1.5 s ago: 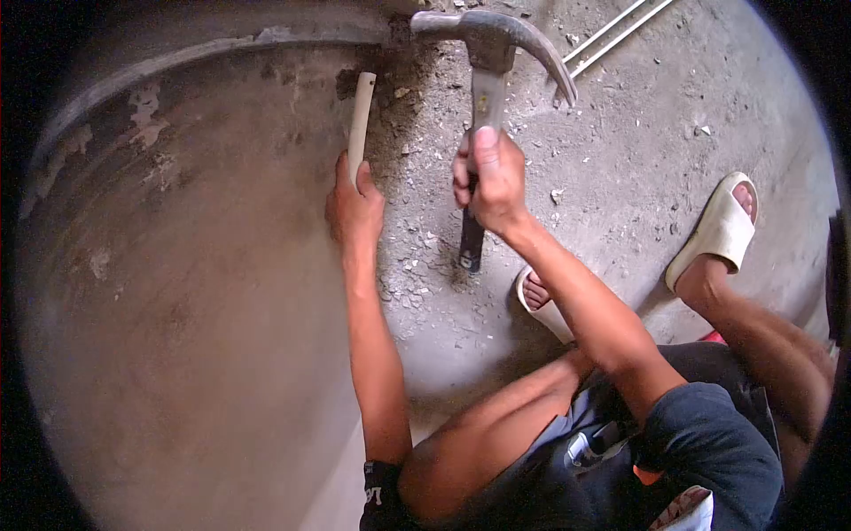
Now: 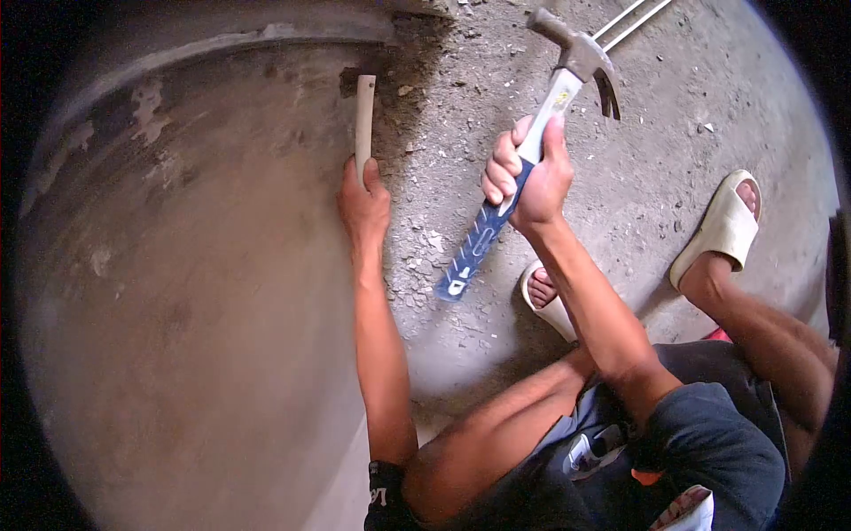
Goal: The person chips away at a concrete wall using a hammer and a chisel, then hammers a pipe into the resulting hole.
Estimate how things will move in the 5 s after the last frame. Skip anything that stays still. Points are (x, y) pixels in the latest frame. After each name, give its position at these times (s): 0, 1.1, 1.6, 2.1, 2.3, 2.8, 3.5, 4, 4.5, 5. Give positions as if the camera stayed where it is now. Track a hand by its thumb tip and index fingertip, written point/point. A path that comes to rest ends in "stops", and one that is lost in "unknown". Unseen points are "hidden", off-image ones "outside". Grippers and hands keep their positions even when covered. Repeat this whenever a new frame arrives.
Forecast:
claw hammer with blue and white handle: (535, 143) (499, 148) (488, 139) (474, 140) (470, 140) (443, 155) (445, 144) (490, 124) (492, 141) (487, 139)
chisel with white pipe handle: (364, 135) (381, 140) (363, 135) (371, 132) (364, 129) (363, 128) (357, 128) (365, 128) (360, 135) (364, 136)
right hand: (559, 117)/(517, 137) (502, 125)/(481, 159) (459, 154)/(439, 180) (469, 140)/(463, 168) (467, 137)/(460, 166) (452, 154)/(448, 174) (447, 136)/(447, 160) (487, 118)/(473, 148) (482, 150)/(451, 178) (480, 144)/(473, 169)

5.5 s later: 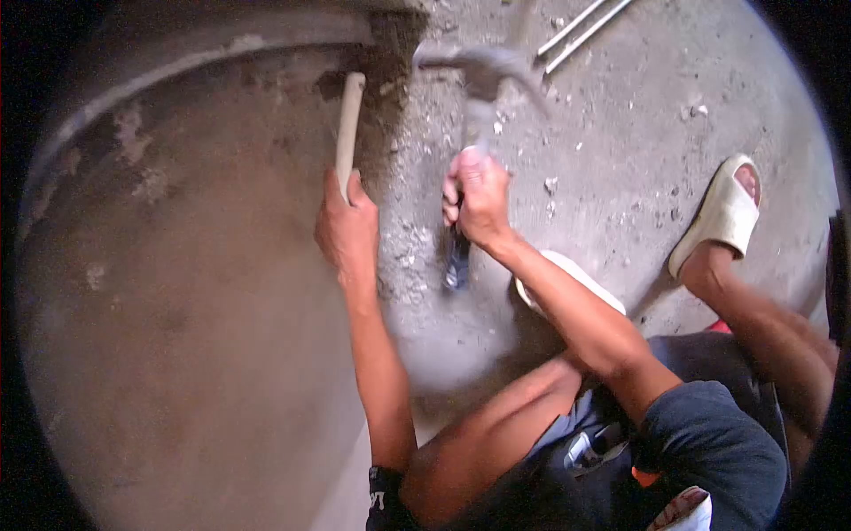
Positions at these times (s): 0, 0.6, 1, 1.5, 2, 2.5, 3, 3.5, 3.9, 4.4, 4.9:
claw hammer with blue and white handle: (475, 146) (450, 128) (466, 113) (464, 123) (452, 108) (457, 136) (445, 120) (429, 171) (442, 137) (406, 146) (446, 143)
left hand: (355, 176)/(335, 167) (352, 167)/(336, 164) (347, 167)/(335, 161) (361, 170)/(368, 162) (351, 165)/(343, 154) (347, 169)/(342, 160) (346, 162)/(335, 150) (351, 169)/(357, 164) (351, 156)/(344, 147) (349, 155)/(343, 147) (358, 176)/(354, 170)
right hand: (454, 153)/(445, 178) (441, 126)/(445, 161) (455, 118)/(445, 148) (458, 118)/(454, 146) (451, 118)/(445, 142) (439, 158)/(438, 183) (441, 123)/(441, 155) (414, 173)/(427, 181) (434, 137)/(444, 160) (390, 156)/(402, 156) (429, 138)/(438, 157)

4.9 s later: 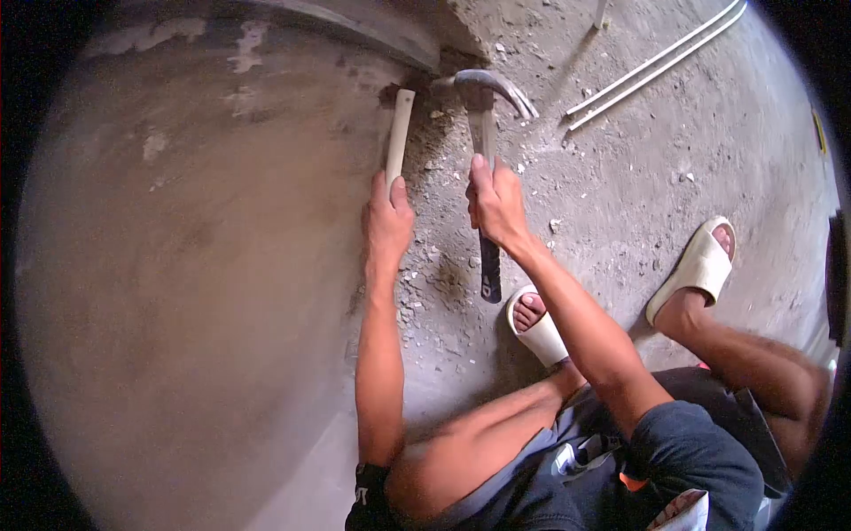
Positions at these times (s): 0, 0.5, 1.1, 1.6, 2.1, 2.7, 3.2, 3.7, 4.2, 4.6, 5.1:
claw hammer with blue and white handle: (484, 166) (480, 153) (492, 145) (459, 172) (497, 146) (480, 155) (473, 168) (454, 170) (490, 163) (505, 158) (497, 160)
chisel with white pipe handle: (396, 146) (389, 140) (390, 139) (385, 131) (397, 138) (397, 137) (395, 137) (393, 132) (416, 154) (413, 153) (399, 137)
left hand: (399, 177)/(393, 173) (388, 170)/(378, 159) (392, 168)/(380, 159) (391, 159)/(381, 150) (399, 164)/(391, 162) (393, 162)/(382, 158) (396, 162)/(384, 158) (394, 158)/(387, 160) (414, 174)/(406, 177) (411, 189)/(397, 185) (396, 174)/(385, 158)
right hand: (474, 157)/(472, 178) (469, 154)/(465, 173) (480, 152)/(472, 173) (442, 156)/(452, 176) (490, 139)/(487, 168) (469, 160)/(467, 178) (447, 166)/(442, 187) (437, 171)/(442, 175) (475, 158)/(480, 179) (499, 157)/(500, 174) (490, 152)/(484, 166)

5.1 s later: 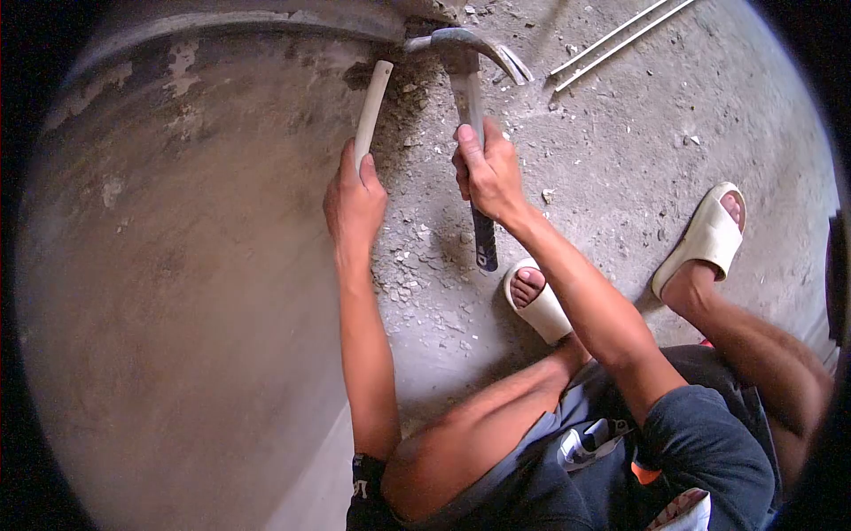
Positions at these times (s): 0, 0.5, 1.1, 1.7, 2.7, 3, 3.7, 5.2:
claw hammer with blue and white handle: (472, 133) (445, 148) (453, 135) (463, 124) (477, 125) (482, 131) (479, 136) (471, 119)
chisel with white pipe handle: (367, 119) (370, 114) (377, 113) (373, 111) (372, 112) (376, 111) (372, 114) (383, 133)
left hand: (368, 159)/(356, 143) (371, 150)/(353, 136) (382, 151)/(359, 132) (377, 148)/(358, 127) (371, 154)/(353, 129) (375, 155)/(358, 129) (372, 155)/(354, 133) (377, 140)/(401, 126)
right hand: (463, 126)/(461, 140) (444, 131)/(439, 156) (464, 111)/(451, 133) (445, 114)/(445, 137) (474, 109)/(460, 137) (481, 128)/(457, 148) (471, 130)/(456, 154) (457, 111)/(457, 134)

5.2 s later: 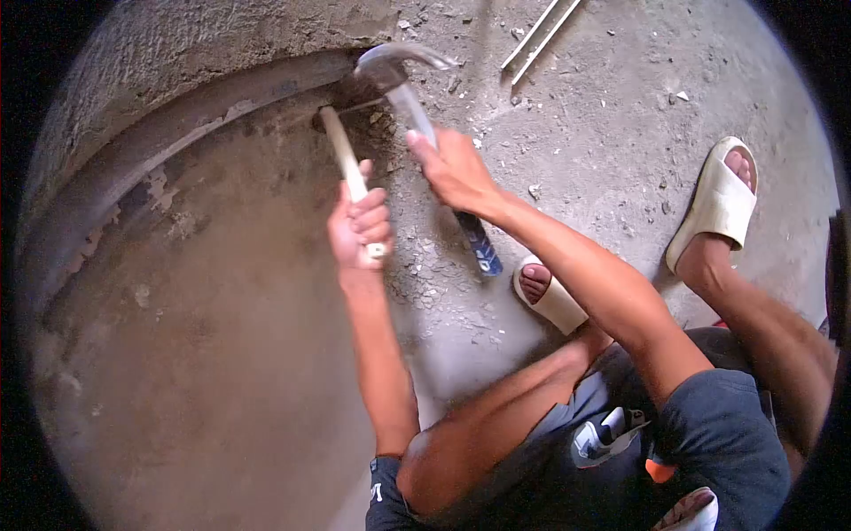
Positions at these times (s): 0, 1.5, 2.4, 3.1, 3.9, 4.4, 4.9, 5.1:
claw hammer with blue and white handle: (428, 141) (468, 169) (450, 164) (440, 143) (433, 153) (426, 157) (441, 166) (441, 155)
chisel with white pipe handle: (352, 175) (365, 156) (361, 141) (359, 145) (354, 142) (353, 148) (354, 157) (345, 154)
left hand: (348, 184)/(368, 164) (379, 190)/(378, 192) (367, 171)/(367, 171) (364, 177)/(362, 177) (357, 172)/(356, 172) (358, 182)/(353, 179) (359, 188)/(355, 184) (351, 182)/(353, 179)
right hand: (409, 139)/(422, 156) (450, 161)/(466, 183) (434, 154)/(444, 165) (423, 125)/(435, 152) (413, 132)/(427, 150) (397, 148)/(416, 168) (422, 144)/(435, 169) (427, 138)/(436, 164)

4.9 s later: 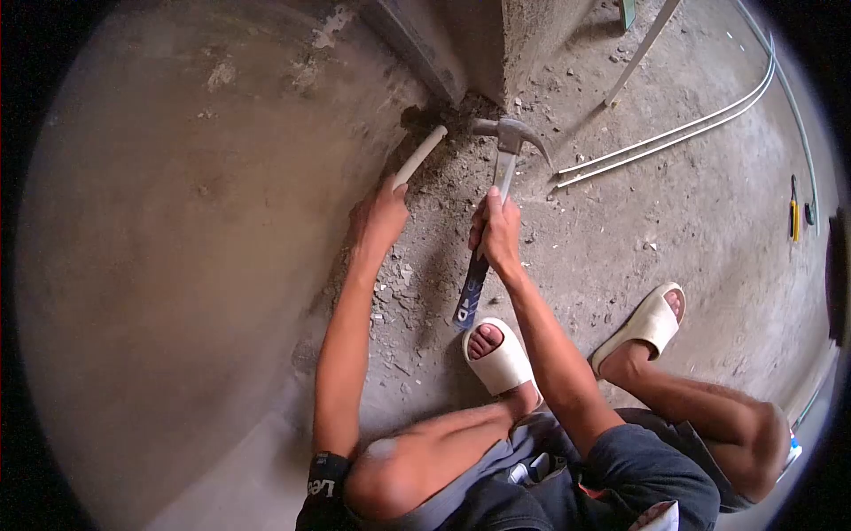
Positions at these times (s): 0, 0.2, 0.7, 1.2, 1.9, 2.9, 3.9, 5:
claw hammer with blue and white handle: (493, 210) (505, 202) (516, 186) (503, 197) (470, 199) (498, 181) (444, 178) (539, 238)
chisel with white pipe handle: (414, 162) (413, 154) (409, 150) (412, 157) (408, 154) (406, 157) (395, 161) (414, 207)
left hand: (402, 187)/(393, 183) (405, 178)/(397, 178) (402, 173)/(396, 179) (404, 182)/(394, 183) (397, 182)/(391, 173) (401, 183)/(393, 180) (390, 184)/(387, 179) (408, 218)/(397, 213)
right hand: (495, 186)/(483, 210) (508, 185)/(492, 206) (500, 179)/(476, 197) (493, 196)/(479, 213) (471, 174)/(466, 194) (488, 176)/(481, 196) (432, 176)/(443, 173) (520, 225)/(528, 239)

